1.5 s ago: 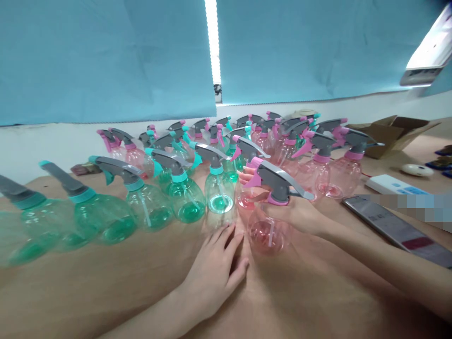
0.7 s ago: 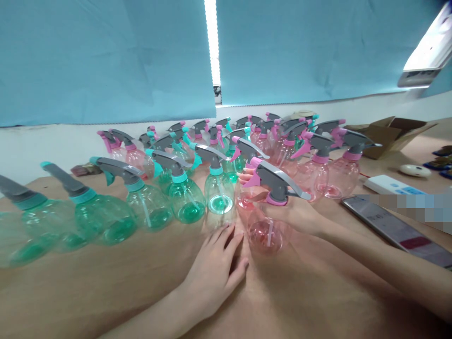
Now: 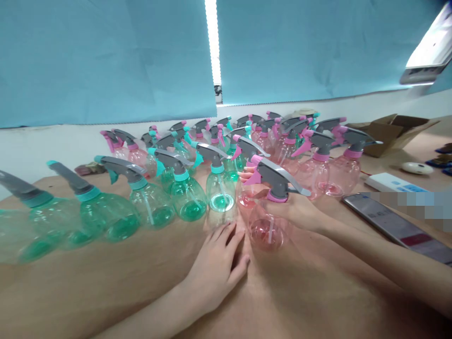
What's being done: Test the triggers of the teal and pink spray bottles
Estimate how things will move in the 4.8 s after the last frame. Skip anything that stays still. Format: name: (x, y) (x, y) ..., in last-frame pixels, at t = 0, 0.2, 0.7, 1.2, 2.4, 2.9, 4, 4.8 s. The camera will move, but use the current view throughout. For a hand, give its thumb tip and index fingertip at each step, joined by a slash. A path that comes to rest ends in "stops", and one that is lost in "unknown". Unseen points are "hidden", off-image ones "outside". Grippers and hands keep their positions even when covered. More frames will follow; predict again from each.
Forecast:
pink spray bottle with grey head: (273, 209) (273, 209) (276, 211) (275, 209) (296, 200) (287, 176) (284, 167) (284, 167)
pink spray bottle with grey head: (317, 167) (317, 167) (317, 167) (317, 167) (317, 167) (317, 167) (311, 164) (322, 199)
left hand: (246, 256)/(246, 231) (245, 256)/(246, 232) (245, 255)/(245, 231) (245, 255)/(246, 232) (245, 253)/(246, 233) (279, 243)/(281, 227) (290, 232)/(296, 219) (305, 239)/(295, 201)
right hand: (264, 204)/(258, 200) (264, 205)/(258, 199) (267, 204)/(262, 196) (265, 204)/(249, 191) (290, 210)/(296, 188) (283, 177)/(290, 162) (304, 166)/(316, 158) (321, 208)/(325, 197)

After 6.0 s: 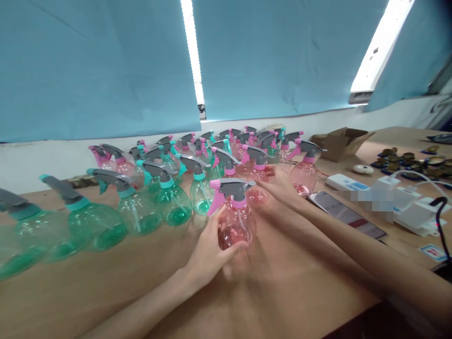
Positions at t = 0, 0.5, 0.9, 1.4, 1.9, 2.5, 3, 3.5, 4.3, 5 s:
pink spray bottle with grey head: (258, 177) (274, 174) (280, 173) stops
pink spray bottle with grey head: (237, 216) (237, 216) (239, 216) (245, 214) (261, 228) (242, 212) (236, 213) (234, 211) (238, 213) (240, 214)
left hand: (243, 241)/(226, 205) (244, 239)/(226, 204) (245, 239)/(227, 203) (256, 239)/(239, 203) (266, 270)/(258, 222) (217, 247)/(221, 229) stops
right hand: (254, 180)/(262, 168) (272, 177)/(279, 166) (279, 176)/(284, 165) (270, 211)/(264, 186) (247, 218)/(234, 201) (227, 203)/(224, 196) (216, 207)/(233, 205) (216, 206)/(230, 205) (225, 218)/(218, 206) (228, 217)/(228, 220)

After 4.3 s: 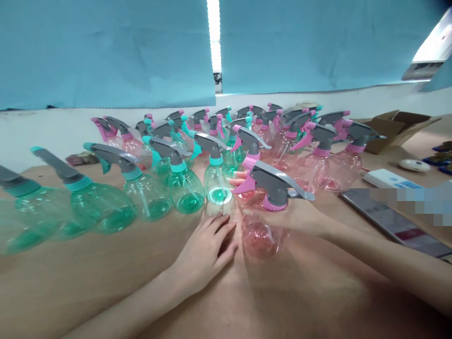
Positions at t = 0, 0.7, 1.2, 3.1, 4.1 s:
right hand: (248, 213)/(240, 199) (251, 212)/(252, 216) (258, 220)/(251, 223) (256, 218)/(270, 220) (252, 217)/(255, 219)

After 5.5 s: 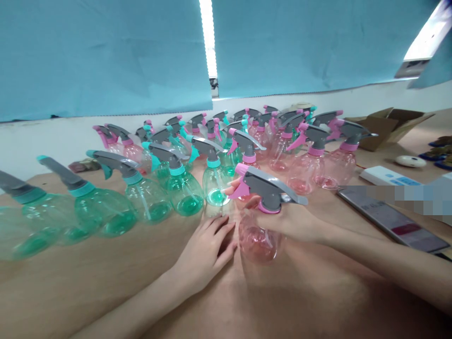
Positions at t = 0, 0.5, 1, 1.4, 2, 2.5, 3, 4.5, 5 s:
right hand: (254, 216)/(267, 218) (259, 215)/(268, 216) (258, 215)/(263, 219) (251, 217)/(256, 218) (249, 214)/(252, 217) (244, 216)/(246, 221) (248, 215)/(247, 217) (250, 214)/(251, 217) (245, 218)/(242, 214)

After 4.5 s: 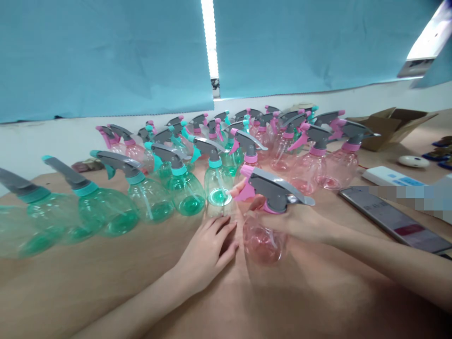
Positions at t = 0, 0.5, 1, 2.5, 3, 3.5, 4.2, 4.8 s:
pink spray bottle with grey head: (270, 216) (268, 214) (268, 214) (268, 215) (270, 216) (268, 214) (271, 215) (286, 172)
left hand: (236, 241)/(238, 225) (236, 242)/(238, 225) (236, 243)/(238, 225) (236, 243)/(237, 225) (236, 243)/(238, 224) (236, 242)/(237, 225) (235, 239)/(238, 227) (257, 250)/(262, 232)
right hand: (252, 214)/(253, 216) (247, 217)/(244, 214) (246, 219)/(244, 214) (247, 212)/(255, 215) (257, 211)/(262, 210) (248, 213)/(254, 211) (257, 233)/(264, 210) (278, 177)/(288, 163)

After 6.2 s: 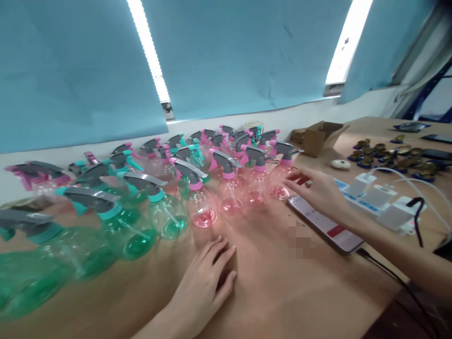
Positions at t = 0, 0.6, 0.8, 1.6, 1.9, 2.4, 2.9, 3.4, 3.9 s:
pink spray bottle with grey head: (283, 173) (285, 169) (305, 164) (202, 280) (161, 314) (190, 264) (192, 259) (194, 254) (196, 255)
left hand: (230, 272)/(236, 250) (261, 240)/(265, 226) (259, 239)/(264, 227) (218, 322)/(205, 248) outside/(179, 272) (180, 316)/(182, 275) (180, 313)/(184, 275) (180, 312)/(184, 279) (180, 311)/(185, 280)
right hand: (285, 182)/(287, 183) (283, 155)/(284, 156) (302, 157)/(301, 154) (185, 299)/(184, 266) (130, 337)/(88, 315) (187, 256)/(196, 252) (187, 252)/(206, 244) (192, 250)/(176, 245) (190, 250)/(160, 231)

